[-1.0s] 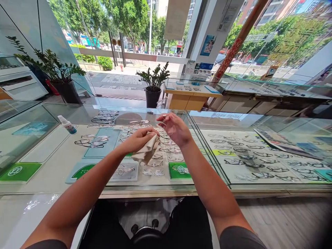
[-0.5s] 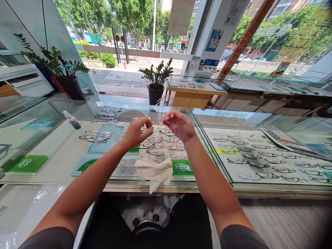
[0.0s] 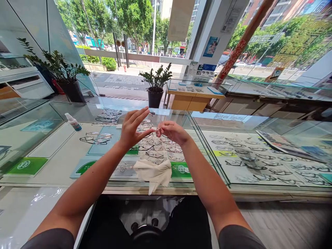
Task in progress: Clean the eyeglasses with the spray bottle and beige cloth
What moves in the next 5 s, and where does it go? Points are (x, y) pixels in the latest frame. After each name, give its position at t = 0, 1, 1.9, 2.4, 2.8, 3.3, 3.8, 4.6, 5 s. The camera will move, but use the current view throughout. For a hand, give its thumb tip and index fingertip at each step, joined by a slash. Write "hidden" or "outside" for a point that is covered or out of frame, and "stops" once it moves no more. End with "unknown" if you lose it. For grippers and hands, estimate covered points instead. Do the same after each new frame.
thin metal-framed eyeglasses: (156, 124) (144, 97) (157, 63) (159, 67) (159, 71) stops
left hand: (155, 130)/(150, 112) (141, 99)/(122, 85) (148, 79)/(125, 50) (143, 84)/(130, 47) (142, 90)/(131, 54) (145, 91)/(132, 59) (148, 89)/(133, 59) stops
right hand: (162, 127)/(163, 133) (153, 112)/(163, 92) (172, 83)/(183, 51) (176, 86)/(188, 56) (179, 86)/(187, 57) (180, 88)/(186, 58) (179, 89)/(183, 62) stops

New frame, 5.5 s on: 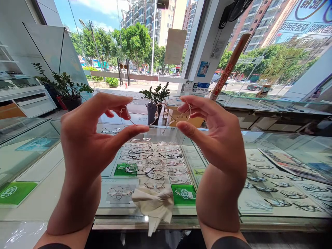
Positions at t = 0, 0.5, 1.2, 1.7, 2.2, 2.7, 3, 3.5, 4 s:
thin metal-framed eyeglasses: (161, 110) (162, 110) (163, 110) (162, 106) (162, 98) (164, 100) (165, 103) (166, 113) (164, 126)
left hand: (151, 127)/(135, 102) (148, 123)/(138, 101) (148, 126)/(135, 98) (149, 125)/(135, 92) (154, 119)/(125, 77) (153, 115)/(130, 82) (155, 113)/(133, 83) (160, 126)/(155, 99) (162, 137)/(156, 102)
right hand: (175, 123)/(179, 100) (178, 122)/(184, 100) (178, 121)/(183, 100) (176, 121)/(186, 95) (177, 117)/(199, 78) (207, 103)/(195, 96) (205, 106)/(203, 97) (173, 117)/(168, 121) (170, 124)/(167, 128)

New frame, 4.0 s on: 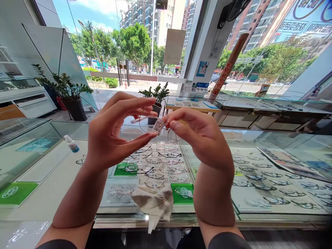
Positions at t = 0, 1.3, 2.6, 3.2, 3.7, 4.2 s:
thin metal-framed eyeglasses: (162, 124) (158, 108) (146, 124) (145, 123) (146, 124) (150, 124)
left hand: (160, 135)/(154, 101) (156, 120)/(159, 117) (105, 148)/(103, 149) (98, 152)/(99, 151) (103, 144)/(101, 145) (103, 145)/(104, 142)
right hand: (168, 122)/(165, 126) (162, 115)/(159, 117) (147, 126)/(147, 131) (149, 127)/(147, 132) (147, 128)/(148, 133) (153, 131)/(156, 136)

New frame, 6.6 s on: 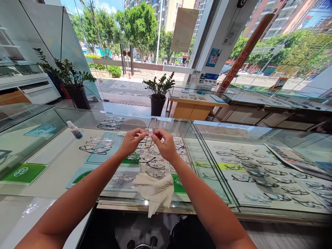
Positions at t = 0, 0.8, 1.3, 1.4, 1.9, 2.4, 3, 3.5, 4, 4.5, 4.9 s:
right hand: (151, 135)/(154, 139) (151, 135)/(152, 139) (152, 134)/(152, 138) (152, 134)/(152, 138) (151, 134)/(152, 139) (164, 127)/(163, 130) (152, 135)/(162, 122) (156, 135)/(157, 122) (160, 138)/(159, 124) (143, 142)/(143, 137) (144, 141)/(144, 135)

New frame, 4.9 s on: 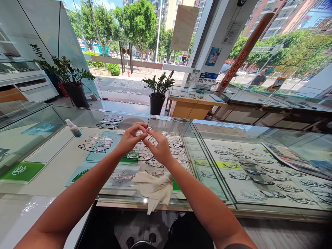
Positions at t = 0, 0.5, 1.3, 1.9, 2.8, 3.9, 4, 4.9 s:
thin metal-framed eyeglasses: (147, 131) (151, 130) (152, 130) (153, 128) (156, 127) (155, 128) (156, 128) (154, 131)
small spray bottle: (74, 128) (74, 128) (70, 127) (69, 126) (128, 126) (127, 128) (127, 128) (131, 129)
left hand: (149, 134)/(144, 134) (128, 116)/(125, 121) (74, 122)/(56, 119) (72, 123)/(72, 121) (135, 122)/(132, 127) (133, 127)/(131, 129) (132, 126)/(130, 129) (126, 112)/(135, 131)
right hand: (143, 139)/(143, 133) (144, 137)/(145, 133) (146, 137)/(146, 132) (147, 135)/(148, 131) (149, 133)/(149, 128) (149, 133)/(149, 129) (149, 133)/(149, 129) (153, 131)/(149, 131)

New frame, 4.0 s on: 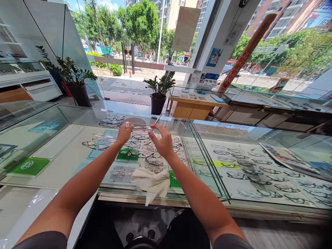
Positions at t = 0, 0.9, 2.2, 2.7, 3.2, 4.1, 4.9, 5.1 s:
thin metal-framed eyeglasses: (155, 127) (153, 129) (152, 128) (153, 128) (152, 129) (152, 128) (163, 122) (164, 122)
beige cleaning cloth: (153, 183) (153, 183) (153, 183) (153, 183) (153, 183) (153, 183) (157, 187) (154, 173)
small spray bottle: (128, 127) (129, 127) (135, 129) (103, 113) (79, 118) (80, 124) stops
left hand: (133, 125)/(131, 128) (127, 112)/(135, 129) (143, 127)/(140, 133) (111, 109)/(109, 113) (89, 119)/(87, 116) (93, 120)/(85, 115) (161, 181)/(158, 177) (162, 168)/(158, 167)
right hand: (148, 131)/(149, 127) (152, 129)/(149, 130) (151, 129)/(146, 130) (153, 128)/(147, 128) (152, 128)/(146, 129) (152, 128)/(146, 129) (163, 121)/(156, 122) (163, 121)/(157, 122)

